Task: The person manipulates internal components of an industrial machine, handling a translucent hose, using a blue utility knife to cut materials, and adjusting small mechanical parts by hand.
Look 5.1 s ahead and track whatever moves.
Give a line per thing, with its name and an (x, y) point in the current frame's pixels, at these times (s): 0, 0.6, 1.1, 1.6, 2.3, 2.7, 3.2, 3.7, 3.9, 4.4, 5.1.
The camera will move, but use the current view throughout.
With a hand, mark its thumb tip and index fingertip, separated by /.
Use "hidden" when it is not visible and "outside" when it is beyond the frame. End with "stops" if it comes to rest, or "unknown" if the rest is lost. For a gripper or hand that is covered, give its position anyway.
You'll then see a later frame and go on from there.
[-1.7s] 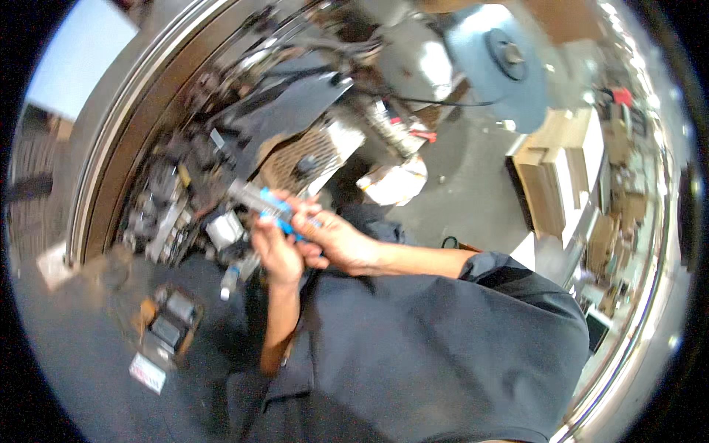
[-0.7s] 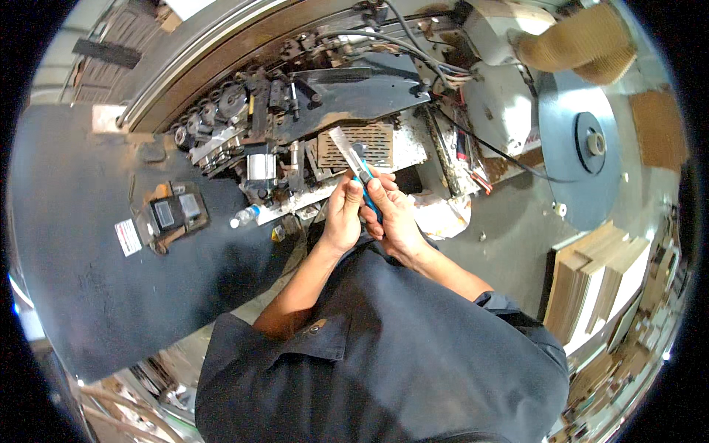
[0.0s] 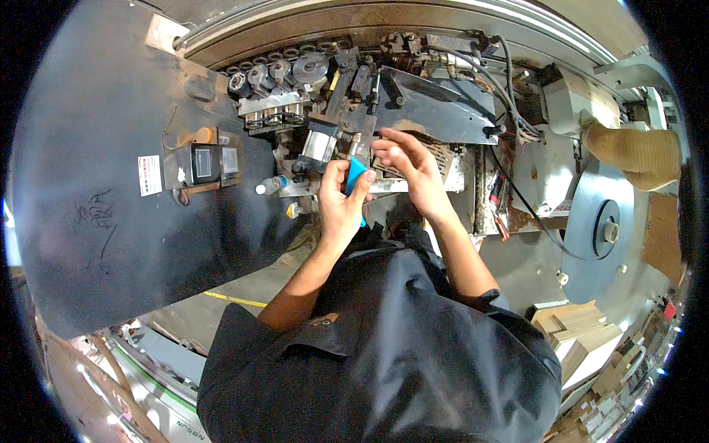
blue utility knife: (357, 173) (313, 146) (284, 124) (294, 104) (259, 102) (284, 101) (292, 89) stops
left hand: (371, 172)/(358, 171) (308, 151)/(317, 152) (276, 119)/(280, 111) (291, 101)/(291, 106) (256, 102)/(267, 91) (285, 95)/(278, 97) (293, 93)/(284, 92) stops
right hand: (389, 150)/(382, 137) (311, 122)/(312, 121) (285, 91)/(295, 83) (281, 73)/(300, 61) (289, 71)/(299, 57) (291, 70)/(306, 63) (282, 71)/(297, 60) (282, 71)/(292, 62) (284, 72)/(294, 62) (281, 71)/(289, 62) (287, 73)/(299, 66)

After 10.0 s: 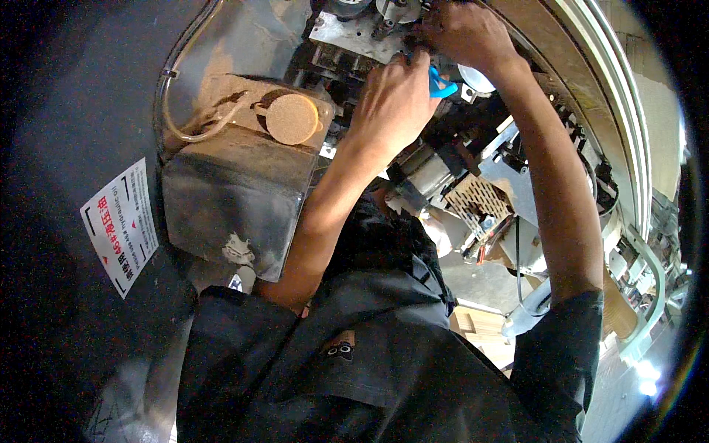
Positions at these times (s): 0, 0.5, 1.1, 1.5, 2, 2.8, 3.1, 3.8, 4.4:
blue utility knife: (436, 81) (436, 82) (420, 101) (422, 141) (397, 89) (445, 70) (446, 71) (442, 75) (439, 78)
left hand: (438, 86)/(423, 64) (437, 86)/(422, 64) (434, 112)/(414, 69) (409, 161)/(430, 126) (411, 98)/(393, 81) (443, 83)/(422, 62) (443, 76)/(428, 62) (440, 80)/(425, 61) (439, 83)/(425, 64)
right hand: (432, 32)/(455, 35) (435, 29)/(453, 28) (471, 44)/(483, 18) (517, 100)/(504, 96) (602, 33)/(619, 22) (444, 27)/(463, 36) (427, 22)/(454, 30) (429, 26)/(451, 27) (430, 27)/(448, 19)

